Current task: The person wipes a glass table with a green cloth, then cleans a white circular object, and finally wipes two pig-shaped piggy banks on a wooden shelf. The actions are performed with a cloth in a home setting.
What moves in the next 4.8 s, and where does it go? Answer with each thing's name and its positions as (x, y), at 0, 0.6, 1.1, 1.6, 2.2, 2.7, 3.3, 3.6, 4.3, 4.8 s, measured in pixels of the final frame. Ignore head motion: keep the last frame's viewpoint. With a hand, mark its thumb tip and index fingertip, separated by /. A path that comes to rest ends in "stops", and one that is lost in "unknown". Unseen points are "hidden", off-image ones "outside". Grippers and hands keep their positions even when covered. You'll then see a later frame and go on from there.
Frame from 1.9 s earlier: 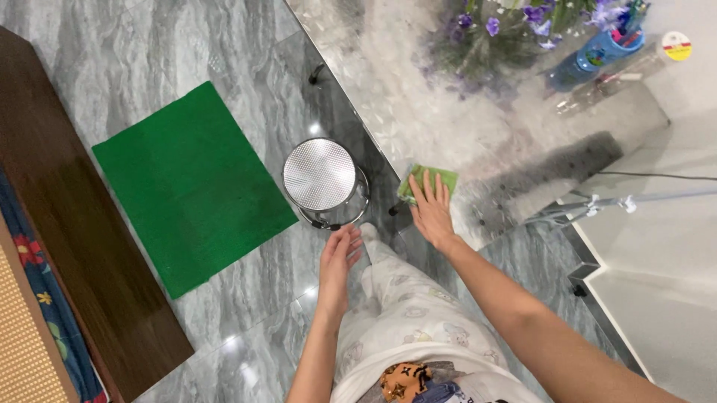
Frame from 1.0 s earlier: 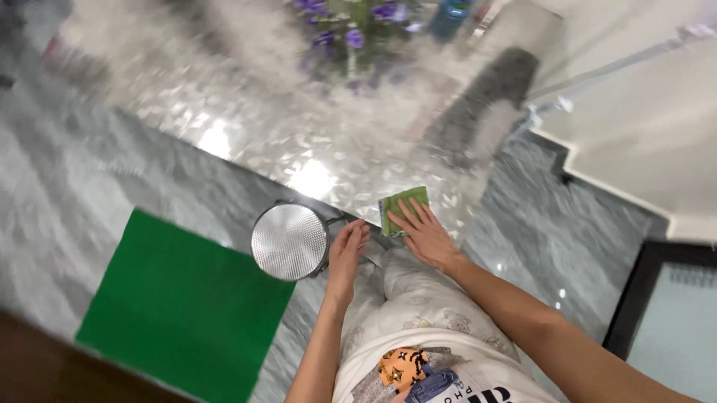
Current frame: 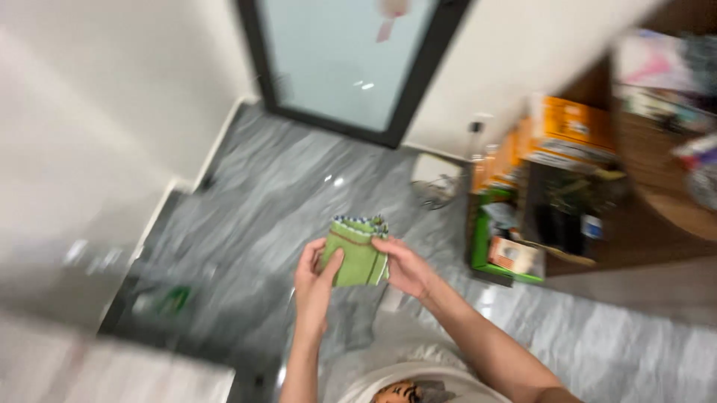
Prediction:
green cleaning cloth: (356, 252) (558, 146) outside outside outside (703, 44) (687, 83) (654, 60) (690, 53) outside
left hand: (341, 251)/(334, 240) (470, 149)/(473, 147) (519, 115)/(522, 124) (630, 37)/(639, 29) outside/(688, 21) outside/(700, 13) (716, 11)/outside (715, 6)/outside outside outside
right hand: (368, 242)/(355, 240) (555, 153)/(552, 146) outside (702, 55)/outside (677, 40)/outside (668, 67)/(713, 24) (652, 96)/(701, 66) (623, 80)/(663, 37) (660, 65)/(711, 36) outside

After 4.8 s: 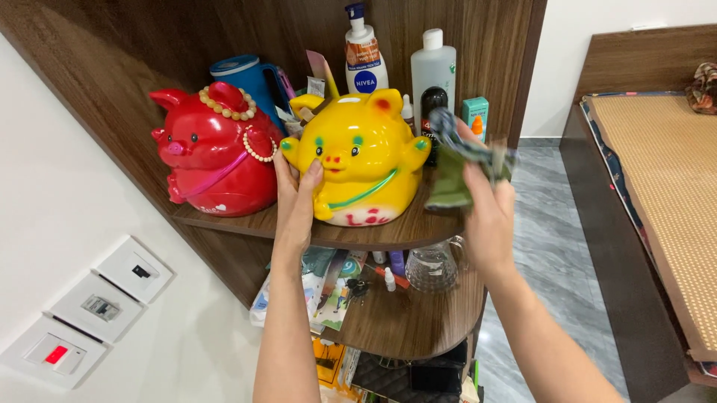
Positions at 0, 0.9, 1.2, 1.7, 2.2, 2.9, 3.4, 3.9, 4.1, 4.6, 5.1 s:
green cleaning cloth: (465, 163) (389, 118) (360, 134) (369, 217) (364, 264) (308, 245) (317, 156) (338, 174) (325, 143) (324, 184) (327, 166)
left hand: (328, 154)/(295, 129) (334, 157)/(300, 131) (331, 160)/(297, 133) (329, 150)/(290, 127) (307, 259)/(312, 219) (287, 259)/(286, 235) (336, 178)/(318, 150) (377, 201)/(349, 164) (339, 164)/(329, 139) (351, 207)/(325, 178) (330, 172)/(327, 156)
right hand: (456, 154)/(445, 133) (366, 144)/(368, 108) (353, 175)/(335, 129) (369, 246)/(344, 211) (365, 246)/(347, 228) (387, 197)/(387, 176) (400, 120)/(406, 86) (401, 115)/(405, 85) (402, 115)/(405, 85) (397, 113)/(399, 85) (398, 114)/(399, 84)

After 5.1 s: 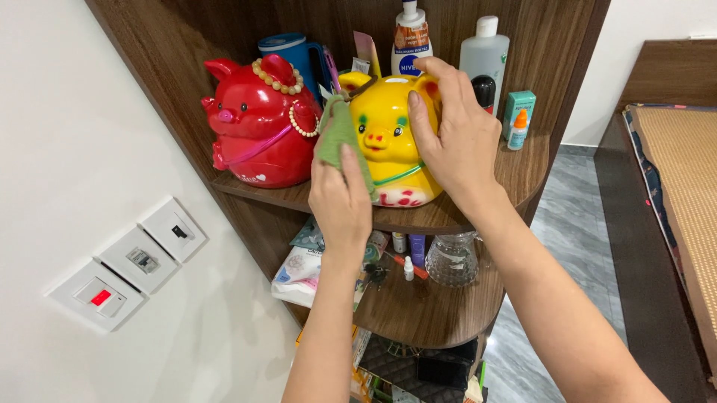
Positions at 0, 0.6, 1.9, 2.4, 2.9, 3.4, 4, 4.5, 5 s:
green cleaning cloth: (343, 146) (344, 142) (335, 178) (371, 186) (334, 176) (377, 188) (352, 178) (380, 165) (313, 117)
left hand: (345, 151)/(343, 136) (359, 163)/(348, 137) (334, 188)/(354, 208) (411, 203)/(392, 176) (332, 185)/(342, 177) (420, 215)/(396, 178) (374, 203)/(350, 167) (424, 190)/(407, 148) (348, 156)/(353, 162)
right hand: (417, 95)/(421, 65) (414, 96)/(419, 65) (416, 99)/(421, 69) (410, 98)/(416, 68) (411, 96)/(429, 65) (410, 100)/(427, 72) (413, 99)/(418, 72) (431, 98)/(415, 75) (424, 104)/(421, 79)

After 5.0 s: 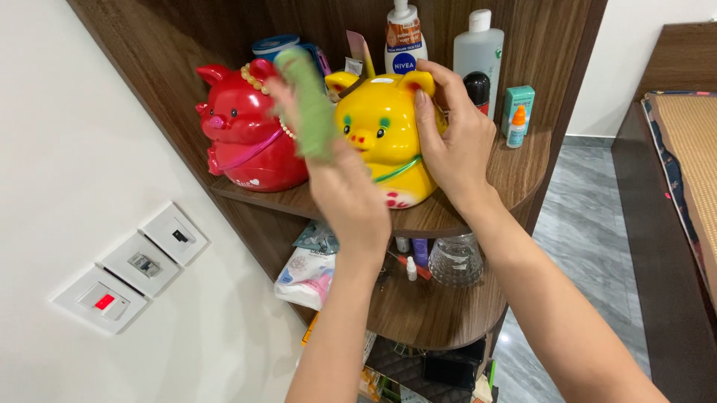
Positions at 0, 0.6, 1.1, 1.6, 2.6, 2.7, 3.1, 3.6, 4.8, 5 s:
green cleaning cloth: (306, 103) (384, 160) (317, 166) (379, 191) (398, 190) (399, 190) (358, 196) (219, 176) (163, 110) (230, 89)
left hand: (341, 143)/(346, 150) (400, 201)/(405, 146) (324, 172)/(313, 150) (416, 217)/(389, 176) (429, 218)/(410, 175) (432, 223)/(420, 176) (380, 219)/(356, 187) (233, 188)/(242, 194) (181, 127)/(170, 106) (240, 96)/(224, 65)
right hand: (423, 93)/(421, 67) (421, 93)/(417, 63) (420, 96)/(419, 64) (419, 97)/(416, 65) (418, 95)/(416, 64) (419, 95)/(418, 64) (425, 92)/(424, 61) (439, 96)/(439, 65) (293, 81)/(281, 30) (297, 84)/(291, 46)

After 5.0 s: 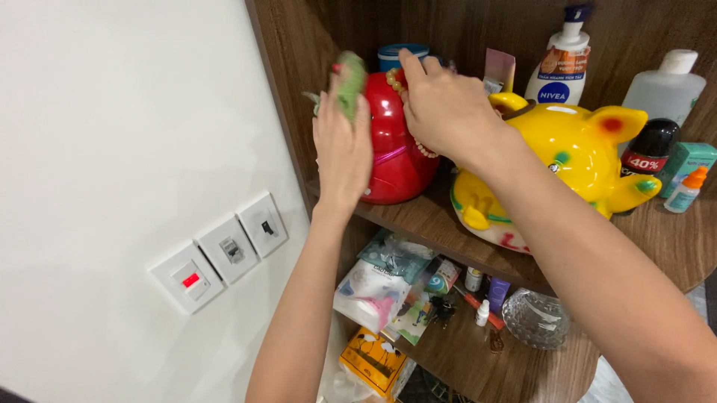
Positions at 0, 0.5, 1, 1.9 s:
green cleaning cloth: (345, 90) (354, 124) (322, 117) (302, 139)
left hand: (358, 98)/(340, 64) (370, 164)/(367, 112) (335, 134)/(319, 108) (312, 156)/(305, 134)
right hand: (407, 92)/(406, 52) (402, 83)/(406, 67) (406, 92)/(402, 67) (399, 91)/(395, 59)

